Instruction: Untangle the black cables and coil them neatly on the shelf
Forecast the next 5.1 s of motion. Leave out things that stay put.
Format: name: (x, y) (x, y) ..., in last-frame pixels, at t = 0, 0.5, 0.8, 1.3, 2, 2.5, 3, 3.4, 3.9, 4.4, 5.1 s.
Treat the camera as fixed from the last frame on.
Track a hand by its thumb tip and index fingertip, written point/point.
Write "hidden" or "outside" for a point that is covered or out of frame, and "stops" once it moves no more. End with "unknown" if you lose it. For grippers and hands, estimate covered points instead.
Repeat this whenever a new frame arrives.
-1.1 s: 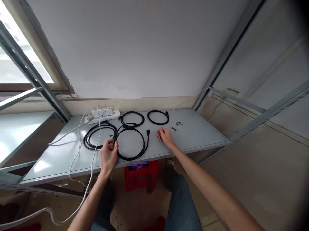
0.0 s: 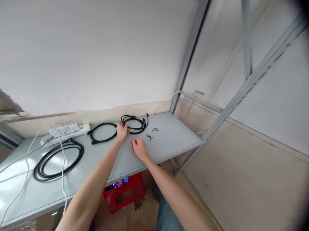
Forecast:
coiled black cable: (104, 132) (105, 134) (114, 147) (107, 148) stops
left hand: (128, 122)/(126, 123) (111, 142)/(110, 142) (101, 160)/(108, 158) (108, 157)/(109, 149) stops
right hand: (133, 139)/(132, 145) (133, 139)/(133, 144) (136, 143)/(130, 136) (130, 192)/(123, 182) (130, 181)/(129, 174) (129, 182)/(128, 174) (128, 183)/(127, 175) stops

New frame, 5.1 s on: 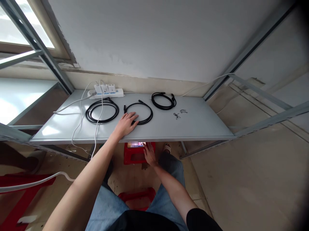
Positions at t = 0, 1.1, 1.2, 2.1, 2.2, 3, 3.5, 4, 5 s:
black twist tie: hidden hidden hidden hidden hidden (179, 111) (182, 106) (155, 110) (150, 108)
left hand: (138, 121)/(138, 116) (138, 121)/(138, 116) (138, 121)/(138, 116) (138, 121)/(138, 116) (138, 121)/(138, 116) (137, 121)/(138, 116) (137, 121)/(138, 116) (134, 121)/(136, 122) (143, 121)/(145, 120)
right hand: (145, 149)/(143, 144) (145, 150)/(143, 144) (145, 150)/(143, 144) (146, 147)/(145, 142) (147, 148)/(146, 143) (176, 113)/(176, 114) (184, 103)/(181, 105) (157, 107)/(156, 110) (150, 109)/(149, 111)

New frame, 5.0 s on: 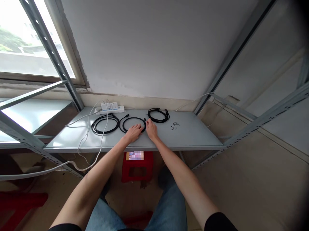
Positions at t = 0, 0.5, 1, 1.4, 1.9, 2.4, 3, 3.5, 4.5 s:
coiled black cable: (133, 125) (134, 119) stops
black twist tie: (146, 121) (142, 120) (141, 123) (139, 123) (138, 124) (137, 125) (137, 125) hidden hidden
left hand: (141, 133)/(142, 131) (134, 128)/(138, 128) (137, 127)/(137, 129) (140, 127)/(138, 127) (136, 125)/(136, 128) (135, 125)/(136, 128) (135, 125)/(136, 127) (135, 125)/(137, 128) (137, 127)/(137, 128)
right hand: (147, 122)/(146, 123) (143, 121)/(142, 122) (143, 123)/(139, 123) (140, 123)/(136, 122) (142, 123)/(138, 123) (138, 123)/(136, 124) (137, 124)/(134, 124) (138, 124)/(133, 123) (138, 123)/(136, 125)

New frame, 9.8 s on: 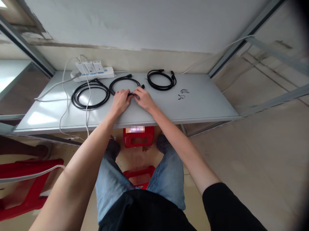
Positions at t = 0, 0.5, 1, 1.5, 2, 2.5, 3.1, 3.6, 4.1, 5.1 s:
left hand: (131, 96)/(131, 95) (132, 96)/(131, 95) (134, 96)/(134, 96) (137, 97)/(136, 95) (135, 96)/(136, 95) (135, 96)/(135, 98) (135, 98)/(137, 96) (135, 98)/(138, 95) (135, 98)/(136, 98) (134, 97)/(136, 99)
right hand: (135, 96)/(130, 96) (135, 94)/(130, 96) (136, 94)/(134, 97) (133, 93)/(138, 93) (136, 95)/(132, 92) (137, 93)/(136, 95) (136, 97)/(136, 100) (133, 98)/(135, 101) (138, 98)/(139, 101) (138, 94)/(136, 96)

